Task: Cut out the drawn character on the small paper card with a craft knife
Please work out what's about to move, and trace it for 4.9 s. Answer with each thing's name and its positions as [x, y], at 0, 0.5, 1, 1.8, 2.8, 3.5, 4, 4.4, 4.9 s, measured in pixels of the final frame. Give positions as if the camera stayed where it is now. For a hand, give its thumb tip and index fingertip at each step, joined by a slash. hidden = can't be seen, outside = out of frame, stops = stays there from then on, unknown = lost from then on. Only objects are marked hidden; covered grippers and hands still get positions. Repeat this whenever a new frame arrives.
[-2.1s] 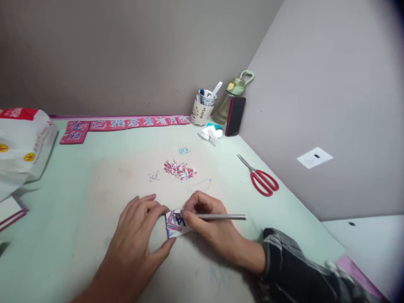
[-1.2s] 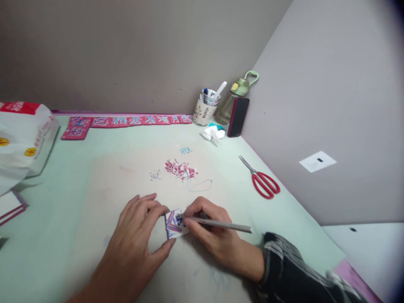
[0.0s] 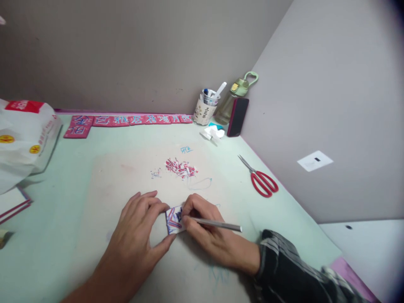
small white card with blue character: [176, 219] [176, 220] [177, 219] [176, 219] [182, 225] [177, 223] stops
silver craft knife: [210, 222] [210, 223] [210, 223] [210, 223] [217, 223] [216, 227] [221, 241] [222, 244] [223, 246]
left hand: [169, 226]/[169, 213] [170, 226]/[170, 213] [171, 225]/[170, 213] [171, 226]/[170, 213] [173, 229]/[181, 205] [179, 238]/[176, 204] [177, 233]/[174, 215] [177, 233]/[172, 219] [176, 234]/[172, 218]
right hand: [186, 216]/[188, 224] [187, 216]/[190, 226] [187, 217]/[191, 226] [188, 218]/[190, 227] [191, 227]/[197, 231] [191, 230]/[198, 233] [195, 234]/[200, 238] [195, 236]/[200, 239] [196, 239]/[202, 242]

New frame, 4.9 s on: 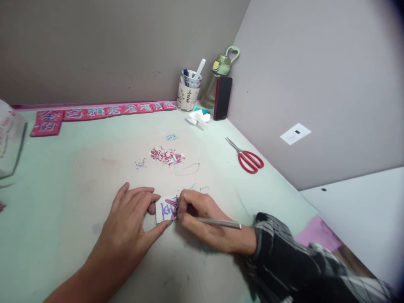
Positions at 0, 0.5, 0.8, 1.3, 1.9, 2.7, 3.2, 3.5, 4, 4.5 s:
silver craft knife: [208, 220] [206, 214] [206, 215] [206, 215] [206, 214] [205, 231] [205, 228] [207, 225] [210, 211] [212, 206]
left hand: [166, 217]/[160, 204] [165, 226]/[151, 216] [161, 220]/[159, 196] [163, 222]/[163, 200] [163, 224]/[158, 205] [161, 210]/[170, 210] [153, 200]/[157, 203] [167, 224]/[153, 198] [166, 221]/[165, 199] [163, 219]/[165, 202]
right hand: [183, 217]/[188, 220] [184, 211]/[186, 214] [180, 214]/[189, 214] [179, 211]/[189, 214] [180, 208]/[189, 213] [183, 214]/[188, 221] [182, 214]/[188, 219] [181, 212]/[189, 216] [181, 210]/[192, 210] [182, 205]/[193, 206]

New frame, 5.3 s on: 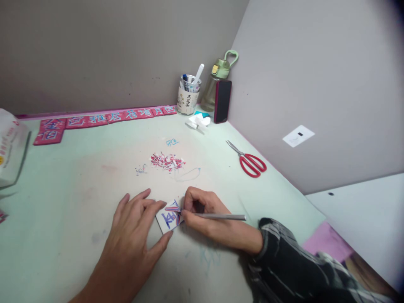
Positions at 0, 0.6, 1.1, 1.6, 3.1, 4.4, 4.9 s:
small white card with blue character: [170, 216] [166, 225] [171, 219] stops
silver craft knife: [211, 215] [214, 212] [214, 212] [208, 227] [203, 231] [205, 233] [206, 227]
left hand: [166, 225]/[166, 208] [169, 243]/[153, 222] [165, 225]/[165, 198] [161, 226]/[166, 211] [162, 226]/[164, 211] [163, 226]/[164, 212] [165, 228]/[162, 215]
right hand: [181, 214]/[193, 215] [189, 209]/[196, 211] [187, 209]/[196, 211] [178, 219]/[187, 223] [174, 222]/[183, 224] [177, 225]/[185, 227] [176, 222]/[186, 225]

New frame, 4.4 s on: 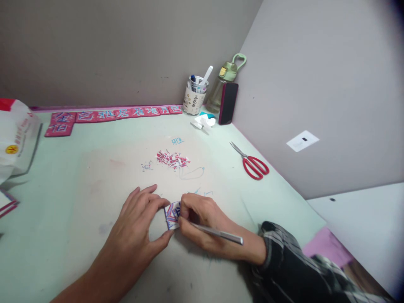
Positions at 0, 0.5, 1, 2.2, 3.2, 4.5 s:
left hand: [167, 222]/[169, 208] [169, 224]/[167, 210] [162, 224]/[164, 226] [171, 227]/[172, 201] [167, 226]/[165, 207] [169, 224]/[164, 209]
right hand: [182, 221]/[191, 223] [181, 218]/[191, 221] [187, 224]/[196, 225] stops

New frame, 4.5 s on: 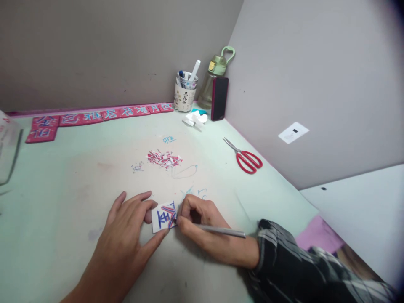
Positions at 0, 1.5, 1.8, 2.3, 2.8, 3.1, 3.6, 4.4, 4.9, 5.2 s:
small white card with blue character: [164, 217] [161, 219] [162, 221] [165, 224] [162, 222] [162, 221] [165, 224] stops
silver craft knife: [209, 228] [213, 227] [216, 228] [213, 222] [217, 212] [213, 219] [210, 226] [208, 228] [207, 231] [207, 233]
left hand: [162, 224]/[156, 210] [162, 226]/[156, 207] [161, 227]/[155, 209] [167, 230]/[157, 213] [165, 227]/[156, 212] [163, 225]/[156, 210] [169, 232]/[162, 213] [170, 232]/[164, 217] [169, 232]/[163, 217] [168, 229]/[163, 217]
right hand: [181, 220]/[190, 224] [181, 220]/[194, 224] [181, 222]/[194, 225] [178, 218]/[192, 220] [185, 204]/[195, 209] [182, 210]/[192, 214] [177, 219]/[190, 222] [177, 221]/[188, 224] [178, 224]/[188, 226] [178, 225]/[188, 227]

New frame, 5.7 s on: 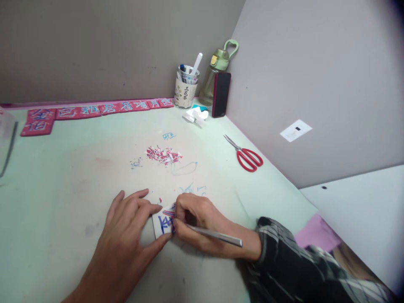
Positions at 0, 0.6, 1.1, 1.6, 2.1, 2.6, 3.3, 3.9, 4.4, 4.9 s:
left hand: [165, 227]/[161, 214] [165, 228]/[161, 214] [166, 225]/[160, 207] [162, 234]/[168, 205] [164, 235]/[163, 208] [161, 240]/[159, 218] [156, 235]/[162, 204] [162, 229]/[160, 207] stops

